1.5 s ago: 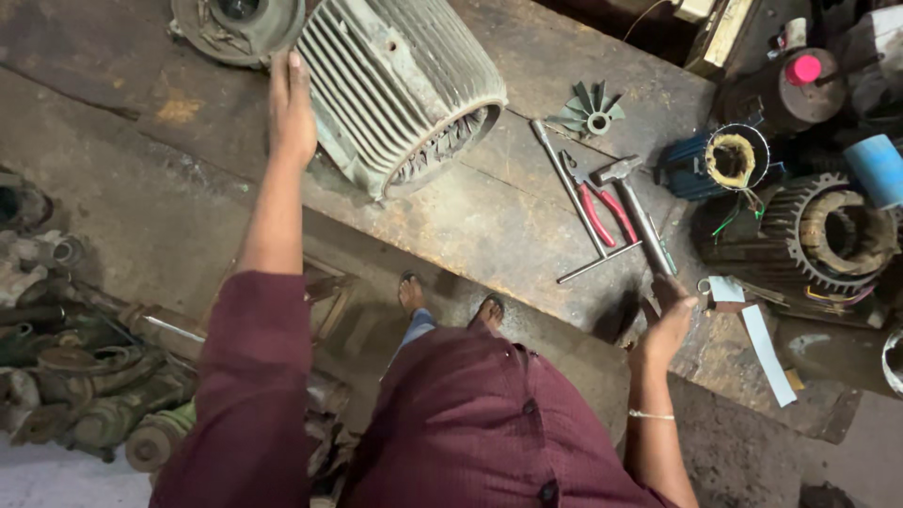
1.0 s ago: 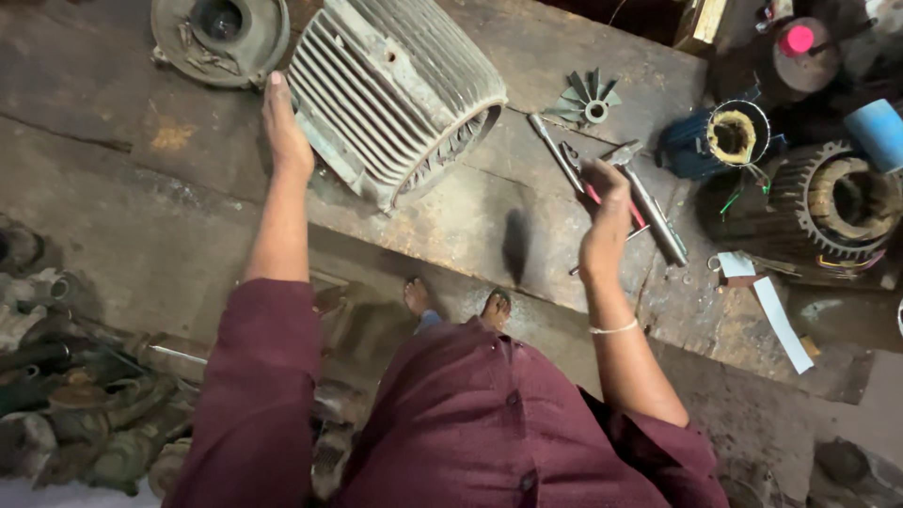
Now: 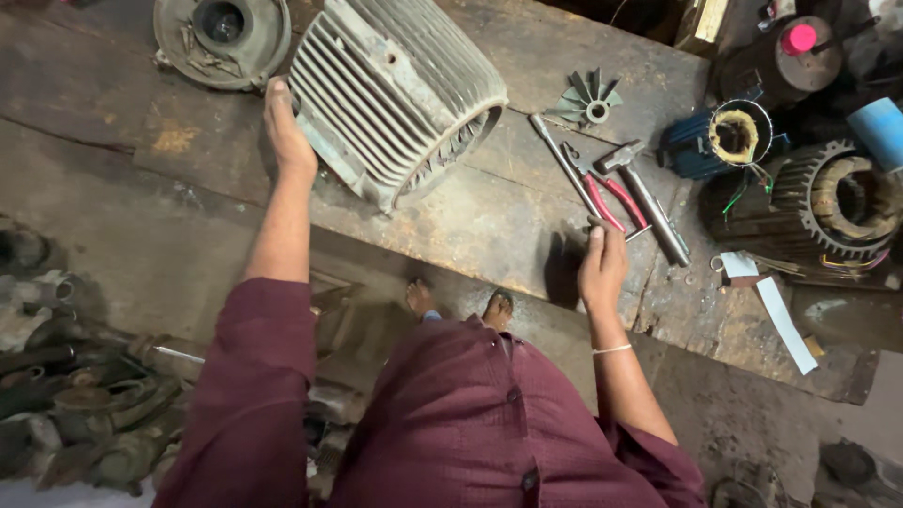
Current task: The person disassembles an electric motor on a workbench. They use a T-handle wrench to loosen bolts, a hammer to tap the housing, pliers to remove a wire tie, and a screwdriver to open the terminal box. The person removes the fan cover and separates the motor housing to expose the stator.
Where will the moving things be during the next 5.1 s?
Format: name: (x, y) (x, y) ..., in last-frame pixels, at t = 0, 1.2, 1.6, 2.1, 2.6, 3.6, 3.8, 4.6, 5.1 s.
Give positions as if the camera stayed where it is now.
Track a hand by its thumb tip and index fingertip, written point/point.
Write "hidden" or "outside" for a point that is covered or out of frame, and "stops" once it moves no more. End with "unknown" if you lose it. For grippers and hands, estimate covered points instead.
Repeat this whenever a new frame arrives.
grey finned motor housing: (395, 93) (391, 94) (378, 97) (424, 81) (452, 79) stops
red-handled pliers: (595, 186) (595, 186) (595, 186) (595, 186) (595, 186) (629, 206) (583, 288) (468, 239) (462, 222)
left hand: (276, 90)/(289, 78) (285, 99)/(290, 82) (280, 110)/(296, 87) (357, 165)/(341, 148) (436, 196)/(430, 174) (438, 210)/(444, 206) (430, 202)/(434, 198) (429, 199)/(428, 195) (424, 198)/(425, 194)
right hand: (598, 231)/(592, 222) (539, 82)/(524, 72) (473, 46)/(440, 58) outside (642, 248)/(643, 239) (636, 208)/(630, 211) (568, 277)/(564, 255) (478, 246)/(467, 235) (463, 221)/(456, 242)

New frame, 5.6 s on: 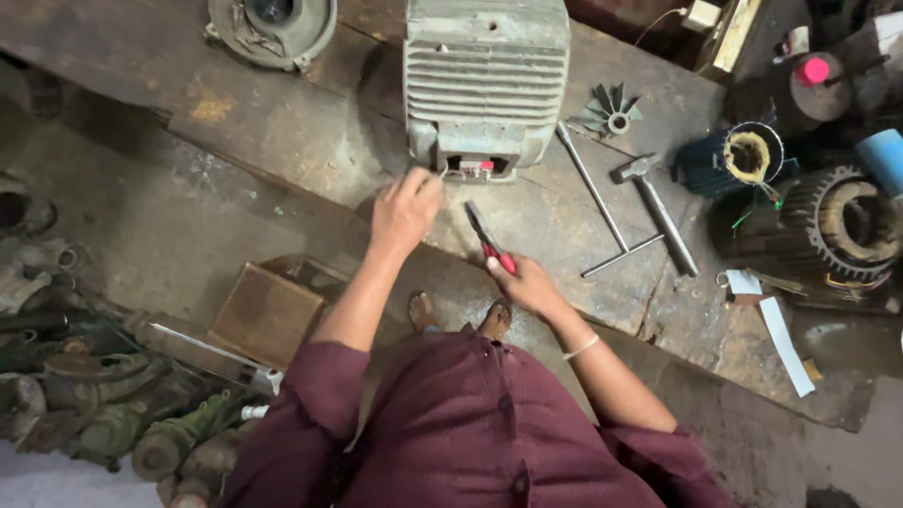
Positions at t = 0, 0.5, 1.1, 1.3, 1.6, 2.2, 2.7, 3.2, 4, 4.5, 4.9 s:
red-handled pliers: (488, 243) (465, 220) (388, 366) (485, 257) (472, 226) (459, 203) (466, 202) (497, 246) (502, 207) (509, 233) (513, 211)
left hand: (437, 193)/(434, 184) (419, 172)/(412, 171) (415, 176)/(408, 173) (418, 181)/(414, 176) (438, 185)/(438, 170) (439, 183)/(439, 173) (436, 181)/(439, 172) (428, 179)/(437, 170) (430, 174)/(438, 163) (453, 207)/(465, 185) (466, 195)/(469, 188)
right hand: (488, 260)/(497, 263) (462, 238)/(476, 219) (431, 336)/(422, 322) (471, 268)/(480, 254) (475, 247)/(477, 232) (460, 220)/(461, 202) (460, 215)/(473, 221) (504, 265)/(510, 244) (514, 233)/(516, 209) (517, 254)/(519, 225) (527, 232)/(532, 208)

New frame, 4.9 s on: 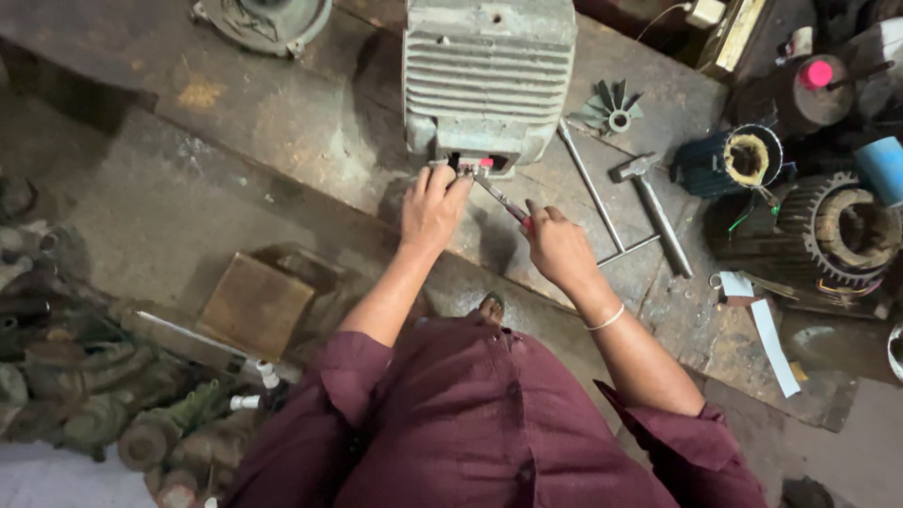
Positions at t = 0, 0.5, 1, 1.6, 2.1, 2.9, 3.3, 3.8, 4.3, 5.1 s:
red-handled pliers: (511, 209) (509, 199) (495, 213) (499, 215) (510, 225) (481, 206) (482, 196) (488, 202) (493, 200) (489, 212)
left hand: (463, 190)/(466, 183) (468, 205)/(460, 203) (454, 189)/(456, 184) (455, 178)/(460, 177) (456, 178)/(464, 176) (460, 177)/(463, 173) (460, 179)/(465, 178) (462, 182)/(467, 181) (465, 185)/(468, 181) (451, 196)/(458, 195)
right hand: (524, 230)/(529, 205) (533, 209)/(527, 190) (505, 233)/(514, 234) (508, 238)/(519, 238) (520, 247)/(525, 228) (477, 242)/(492, 243) (485, 226)/(499, 221) (484, 220)/(504, 215) (486, 212)/(514, 207) (476, 233)/(484, 257)

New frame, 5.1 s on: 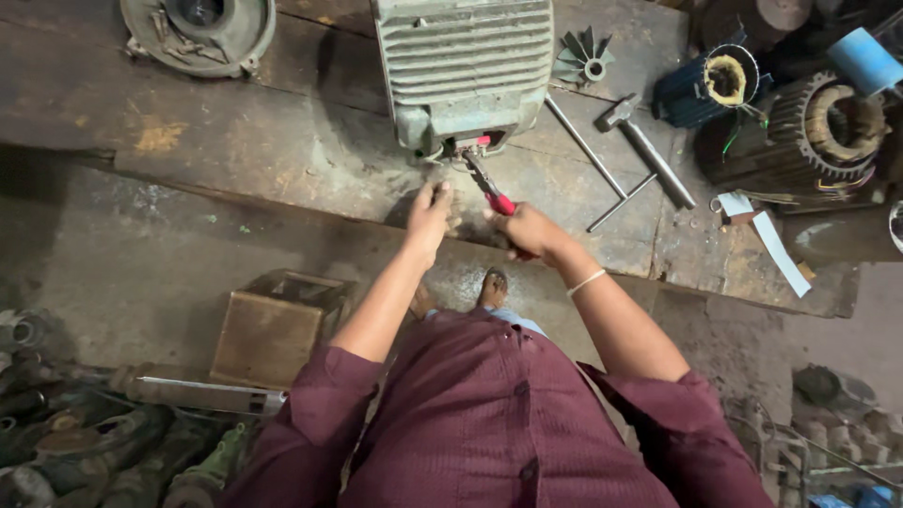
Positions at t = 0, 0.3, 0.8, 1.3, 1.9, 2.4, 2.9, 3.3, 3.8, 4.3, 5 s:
red-handled pliers: (491, 192) (484, 201) (467, 216) (455, 215) (622, 161) stops
left hand: (449, 185)/(454, 181) (446, 185)/(451, 179) (488, 197)/(485, 213) (421, 179)/(398, 174) (405, 52)/(379, 41) (401, 44)/(387, 44) (376, 71)/(362, 65) (372, 70)/(373, 57) (389, 39)/(357, 6) outside outside
right hand: (485, 216)/(497, 239) (485, 216)/(495, 224) (476, 217)/(473, 243) (462, 226)/(459, 230) (620, 192)/(638, 178) (628, 179)/(646, 163) (633, 187)/(646, 175) (631, 189)/(644, 178) (623, 182)/(636, 172) stops

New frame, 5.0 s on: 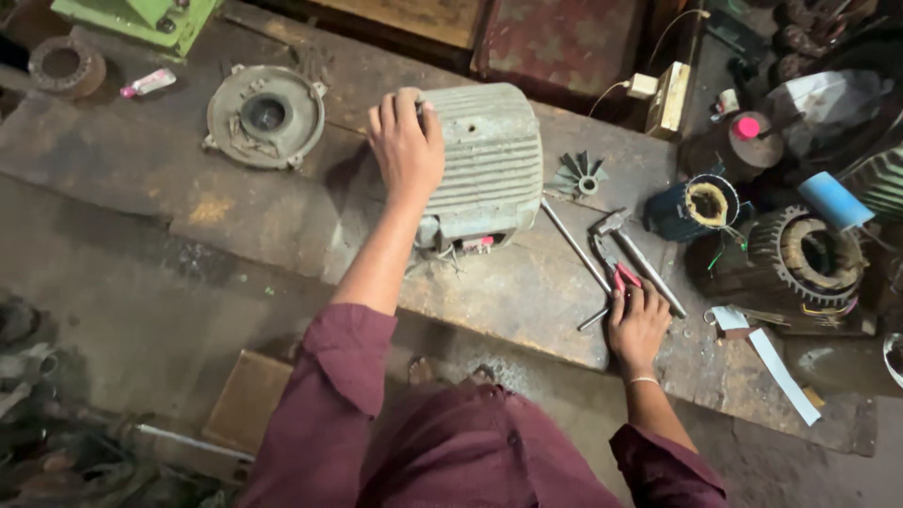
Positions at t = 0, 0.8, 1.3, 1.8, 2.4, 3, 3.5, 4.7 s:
long red-handled screwdriver: hidden hidden hidden hidden hidden outside outside (524, 329)
left hand: (427, 110)/(418, 102) (431, 109)/(422, 106) (430, 123)/(420, 121) (429, 124)/(421, 121) (433, 122)/(425, 120) (434, 124)/(426, 119) (436, 121)/(405, 102) (469, 268)/(488, 207)
right hand: (616, 294)/(629, 287) (618, 292)/(632, 283) (624, 252)/(641, 228) (717, 137)/(628, 99) (622, 254)/(572, 239) (612, 289)/(563, 283) (597, 270)/(555, 264) (539, 384)/(547, 356)

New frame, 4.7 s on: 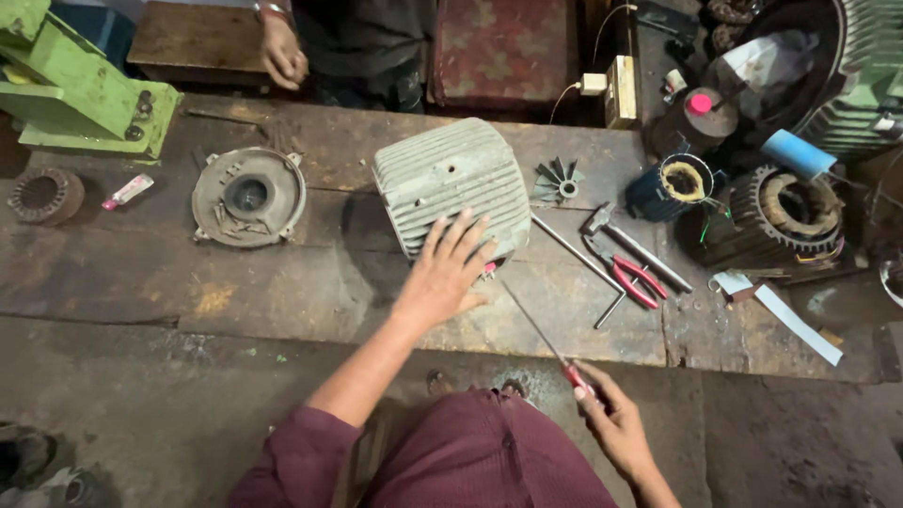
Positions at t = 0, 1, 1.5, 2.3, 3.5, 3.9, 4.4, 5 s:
long red-handled screwdriver: (550, 346) (536, 354) (537, 354) (514, 330) (556, 353) (577, 303) (548, 274) (548, 274)
left hand: (485, 300)/(489, 239) (491, 295)/(498, 254) (490, 300)/(499, 261) (527, 361)/(546, 347) (406, 348)/(409, 330) (368, 362)/(364, 349) (391, 348)/(391, 333) (426, 336)/(427, 320)
right hand: (578, 395)/(577, 365) (553, 395)/(559, 366) (552, 387)/(551, 362) (546, 381)/(539, 367) (594, 404)/(589, 380) (593, 332)/(602, 312) (578, 303)/(586, 285) (570, 205)/(577, 177)

